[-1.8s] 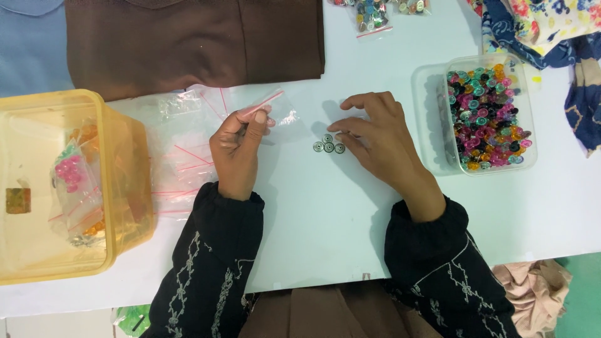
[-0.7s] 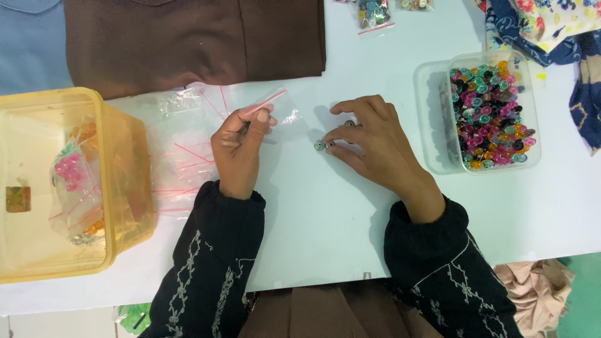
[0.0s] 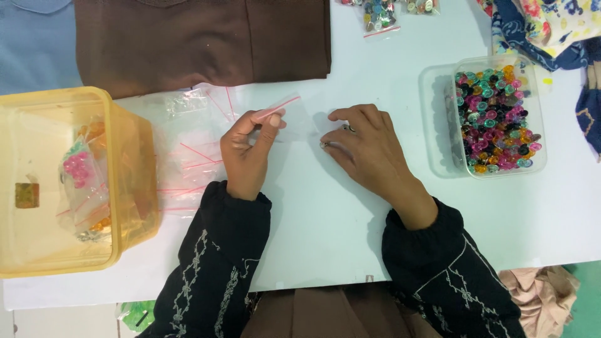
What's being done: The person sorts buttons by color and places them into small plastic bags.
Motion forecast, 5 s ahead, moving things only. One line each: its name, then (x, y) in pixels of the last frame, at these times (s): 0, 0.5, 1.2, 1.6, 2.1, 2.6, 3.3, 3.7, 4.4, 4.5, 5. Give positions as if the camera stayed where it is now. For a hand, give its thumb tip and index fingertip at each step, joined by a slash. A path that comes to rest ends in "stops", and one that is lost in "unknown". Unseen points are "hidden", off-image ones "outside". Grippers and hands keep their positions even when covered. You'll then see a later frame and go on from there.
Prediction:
small clear zip bag with red seal: (294, 118) (308, 133) (317, 146) (317, 149) (317, 148) (311, 150) (315, 130) (313, 119) (314, 143) (314, 143) (308, 137)
left hand: (277, 116)/(281, 114) (303, 133)/(303, 130) (317, 147)/(321, 142) (315, 148)/(310, 144) (323, 157)/(307, 138) (324, 151)/(314, 123) (293, 130)/(283, 102) (286, 124)/(280, 101) (320, 147)/(315, 122) (321, 146)/(315, 119) (319, 147)/(309, 116)
right hand: (329, 148)/(328, 142) (331, 137)/(331, 123) (329, 139)/(328, 141) (324, 143)/(325, 148) (323, 154)/(312, 152) (321, 160)/(314, 145) (336, 139)/(329, 140) (347, 130)/(332, 111) (323, 168)/(304, 138) (326, 167)/(309, 132) (315, 181)/(308, 131)

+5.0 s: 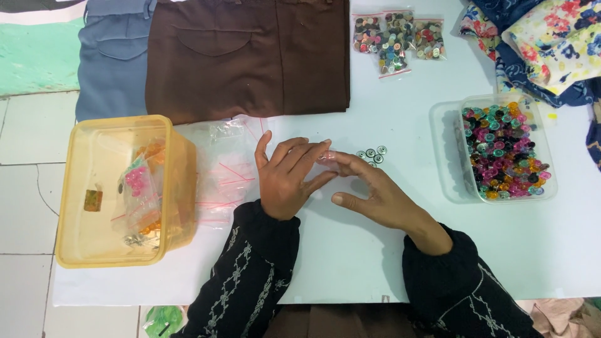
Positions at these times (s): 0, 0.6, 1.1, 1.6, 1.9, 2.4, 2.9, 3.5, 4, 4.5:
small clear zip bag with red seal: (328, 160) (305, 154) (322, 170) (323, 174) (325, 173) (326, 171) (306, 159) (316, 159) (326, 166) (329, 169)
left hand: (337, 169)/(330, 142) (323, 161)/(306, 131) (338, 175)/(333, 148) (340, 179)/(336, 153) (345, 181)/(338, 152) (343, 179)/(337, 151) (326, 162)/(314, 138) (335, 169)/(322, 137) (346, 179)/(338, 145) (350, 182)/(344, 149)
right hand: (333, 199)/(328, 155) (353, 167)/(342, 151) (335, 184)/(337, 171) (343, 176)/(332, 175) (338, 180)/(338, 176) (335, 180)/(330, 167) (364, 157)/(354, 140) (358, 177)/(350, 173) (368, 156)/(367, 155) (363, 156)/(356, 157)

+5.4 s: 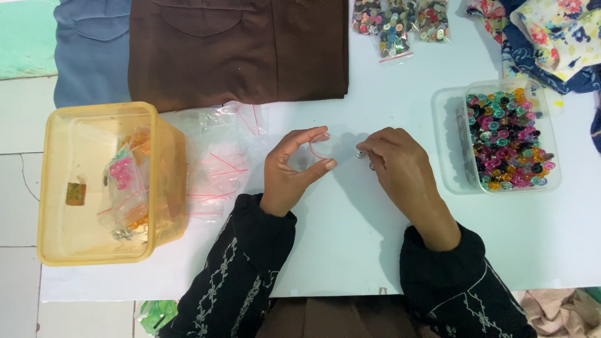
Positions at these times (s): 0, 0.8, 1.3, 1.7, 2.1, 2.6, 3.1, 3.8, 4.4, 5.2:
small clear zip bag with red seal: (315, 151) (317, 154) (318, 155) (318, 155) (318, 155) (321, 156) (331, 163) (320, 157) (323, 158) (325, 159)
dark patterned round button: (378, 146) (378, 146) (378, 146) (378, 146) (378, 146) hidden hidden (367, 147) (379, 162) (368, 153)
left hand: (336, 163)/(324, 129) (339, 165)/(327, 132) (340, 166)/(328, 132) (341, 166)/(329, 132) (341, 167)/(330, 133) (343, 168)/(333, 135) (351, 174)/(344, 139) (341, 168)/(330, 133) (343, 169)/(333, 136) (345, 171)/(336, 137)
right hand: (369, 149)/(362, 146) (367, 153)/(361, 149) (364, 155)/(363, 153) (368, 151)/(364, 147) (375, 147)/(370, 142) (365, 153)/(359, 151) (361, 148)/(357, 144) (371, 147)/(365, 141) (376, 178)/(376, 158) (365, 153)/(362, 151)

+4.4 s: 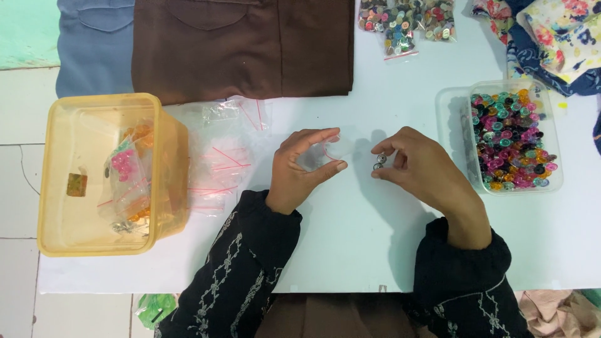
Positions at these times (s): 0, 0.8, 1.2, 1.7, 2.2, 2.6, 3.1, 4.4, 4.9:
small clear zip bag with red seal: (326, 153) (328, 154) (333, 156) (329, 153) (325, 152) (335, 161) (330, 159) (341, 157) (341, 160)
dark patterned round button: (381, 159) (371, 149) (365, 143) hidden hidden hidden hidden hidden hidden
dark patterned round button: (377, 166) hidden hidden (375, 158) (361, 159) (350, 161) hidden hidden hidden
left hand: (346, 164)/(337, 131) (348, 166)/(340, 132) (350, 167)/(342, 132) (346, 166)/(338, 132) (347, 165)/(338, 131) (355, 173)/(349, 139) (319, 151)/(347, 141) (334, 149)/(334, 142) (341, 156)/(340, 148)
right hand: (378, 174)/(378, 154) (368, 150)/(365, 148) (369, 143)/(365, 138) (374, 149)/(372, 141) (374, 157)/(367, 153) (359, 158)/(358, 153) (340, 175)/(339, 143) (341, 163)/(342, 155) (345, 157)/(344, 154)

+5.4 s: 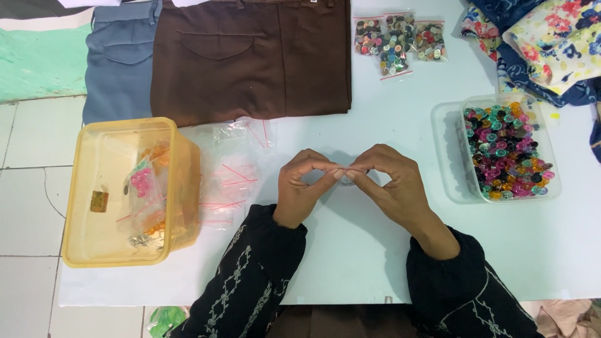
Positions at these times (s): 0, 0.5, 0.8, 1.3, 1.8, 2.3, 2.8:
small clear zip bag with red seal: (345, 175) (346, 166) (346, 162) (335, 158) (337, 156) (339, 157) (348, 162)
left hand: (342, 171)/(341, 167) (332, 161)/(335, 152) (321, 153)/(357, 172) (319, 149)/(322, 131) (318, 150)/(316, 142) (338, 167)/(322, 139) (348, 180)/(339, 151)
right hand: (349, 171)/(346, 172) (358, 160)/(356, 159) (360, 163)/(355, 159) (355, 174)/(344, 177) (365, 162)/(350, 157) (357, 168)/(363, 134) (355, 174)/(366, 132)

